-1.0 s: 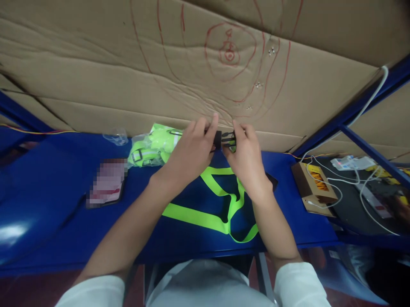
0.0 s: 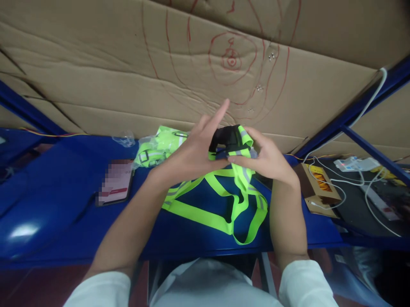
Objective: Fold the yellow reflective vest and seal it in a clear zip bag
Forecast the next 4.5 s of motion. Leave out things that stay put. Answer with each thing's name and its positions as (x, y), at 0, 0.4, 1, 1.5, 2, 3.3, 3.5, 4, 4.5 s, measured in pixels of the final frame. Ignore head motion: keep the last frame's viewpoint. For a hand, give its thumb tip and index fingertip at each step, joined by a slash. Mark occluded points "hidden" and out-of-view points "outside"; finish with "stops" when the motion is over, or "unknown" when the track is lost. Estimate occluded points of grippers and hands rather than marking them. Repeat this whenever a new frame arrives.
yellow reflective strap vest: (224, 183) (237, 167) (223, 173) (224, 173) (228, 181) (221, 198) (227, 195) (215, 193) (216, 179)
left hand: (233, 157)/(228, 100) (246, 159)/(237, 113) (231, 141)/(229, 139) (237, 146)/(234, 133) (241, 162)/(238, 149) (245, 179)/(246, 164) (254, 178)/(255, 171) (247, 186)/(242, 188) (247, 170)/(244, 172)
right hand: (229, 162)/(229, 133) (257, 125)/(248, 120) (232, 144)/(229, 136) (239, 127)/(230, 128) (228, 142)/(220, 129) (225, 168)/(227, 135) (228, 160)/(241, 140) (237, 173)/(227, 175) (225, 150)/(229, 131)

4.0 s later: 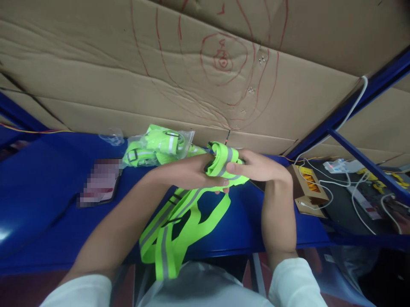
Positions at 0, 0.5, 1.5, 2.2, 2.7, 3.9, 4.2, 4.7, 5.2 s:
yellow reflective strap vest: (202, 192) (203, 177) (212, 169) (215, 174) (210, 174) (215, 158) (211, 160) (214, 152) (209, 157)
left hand: (234, 184)/(230, 187) (234, 168)/(232, 171) (229, 166)/(226, 173) (243, 183)/(230, 189) (235, 181)/(226, 187) (221, 157)/(197, 162) (223, 164)/(224, 157) (220, 182)/(221, 181) (223, 171)/(218, 175)
right hand: (223, 171)/(215, 174) (212, 148)/(218, 129) (233, 128)/(218, 126) (233, 131)/(229, 133) (208, 190)/(209, 125) (231, 136)/(229, 132) (231, 138)/(228, 126) (230, 141)/(223, 120) (221, 150)/(217, 131)

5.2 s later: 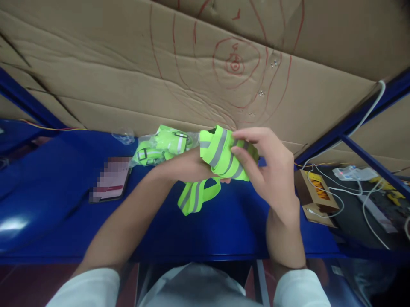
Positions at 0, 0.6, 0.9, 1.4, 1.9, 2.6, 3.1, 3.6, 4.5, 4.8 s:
yellow reflective strap vest: (221, 159) (243, 151) (236, 157) (228, 162) (241, 150) (244, 144) (238, 146) (231, 144) (227, 134) (225, 137)
left hand: (233, 174)/(228, 178) (243, 183)/(243, 176) (238, 178)/(234, 175) (237, 169)/(235, 163) (247, 166)/(244, 153) (240, 172)/(243, 164) (239, 173)/(239, 162) (234, 167)/(236, 154) (232, 149)/(212, 151) (235, 158)/(224, 107)
right hand: (235, 154)/(231, 134) (272, 130)/(259, 128) (263, 126)/(250, 130) (263, 133)/(238, 131) (241, 137)/(256, 113) (241, 140)/(250, 116) (249, 132)/(246, 125) (244, 130)/(240, 125) (231, 135)/(233, 124) (243, 124)/(222, 124)

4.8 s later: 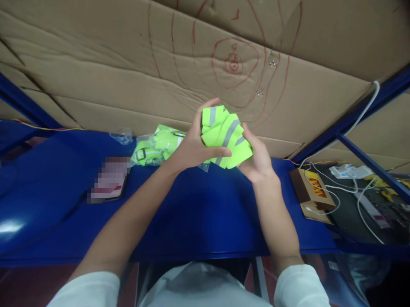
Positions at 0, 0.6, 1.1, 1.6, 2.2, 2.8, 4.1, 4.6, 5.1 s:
yellow reflective strap vest: (224, 136) (214, 132) (239, 130) (283, 155) (249, 170) (251, 176) (231, 194) (262, 169) (238, 187)
clear zip bag: (237, 161) (237, 161) (237, 161) (236, 166) (223, 174) (221, 172) (212, 176) (214, 178) (195, 181)
left hand: (234, 157)/(223, 107) (224, 133)/(210, 108) (224, 131)/(221, 116) (227, 172)/(230, 169) (216, 182)/(215, 182) (213, 179)/(213, 179) (202, 164)/(203, 164) (206, 170)/(202, 154) (221, 200)/(225, 171)
right hand: (241, 123)/(221, 124) (213, 142)/(219, 124) (244, 136)/(251, 118) (283, 155)/(283, 153) (255, 173)/(248, 165) (251, 180)/(249, 169) (237, 201)/(231, 182) (263, 172)/(261, 163) (241, 187)/(238, 177)

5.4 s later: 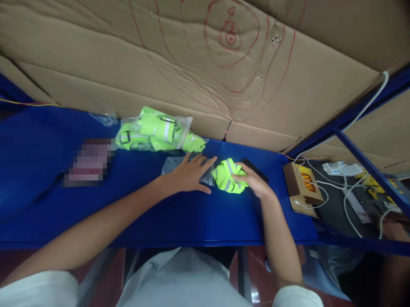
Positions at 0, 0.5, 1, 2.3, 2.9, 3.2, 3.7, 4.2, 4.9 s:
yellow reflective strap vest: (229, 176) (222, 183) (220, 182) (215, 183) (212, 189) (211, 191) (206, 186) stops
clear zip bag: (187, 170) (178, 177) (180, 177) (177, 178) (177, 179) (175, 180) (170, 176) (174, 178) (176, 178)
left hand: (210, 192)/(217, 158) (211, 196)/(216, 162) (209, 195)/(217, 164) (208, 193)/(217, 165) (208, 200)/(216, 163) (208, 205)/(212, 174) (204, 189)/(208, 170) (204, 195)/(210, 173) (206, 190)/(216, 170)
right hand: (233, 176)/(232, 165) (227, 182)/(224, 170) (222, 182)/(220, 167) (215, 177)/(220, 162) (215, 176)/(209, 177) (213, 178)/(212, 175) (207, 182)/(209, 178) (210, 183)/(207, 182) (206, 184)/(216, 174)

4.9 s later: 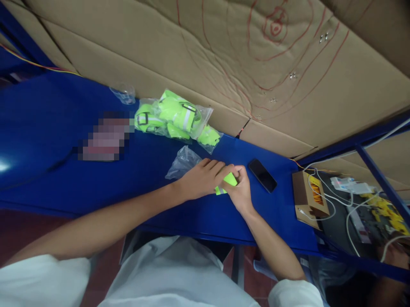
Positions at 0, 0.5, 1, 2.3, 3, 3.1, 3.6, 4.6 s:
yellow reflective strap vest: (221, 182) (204, 175) (202, 176) (209, 214) (209, 207) (207, 208) (203, 210) (206, 198)
clear zip bag: (188, 168) (194, 170) (196, 173) (207, 212) (207, 208) (205, 209) (201, 209) (206, 198)
left hand: (216, 185)/(230, 166) (216, 180)/(232, 170) (220, 196)/(237, 176) (216, 184)/(213, 179) (219, 187)/(219, 167) (218, 188)/(219, 166) (219, 190)/(224, 175) (215, 182)/(216, 173)
right hand: (220, 179)/(229, 171) (221, 184)/(216, 179) (225, 181)/(223, 182) (222, 192)/(218, 187) (224, 184)/(218, 182) (219, 188)/(213, 189) (223, 194)/(219, 173) (231, 185)/(229, 182)

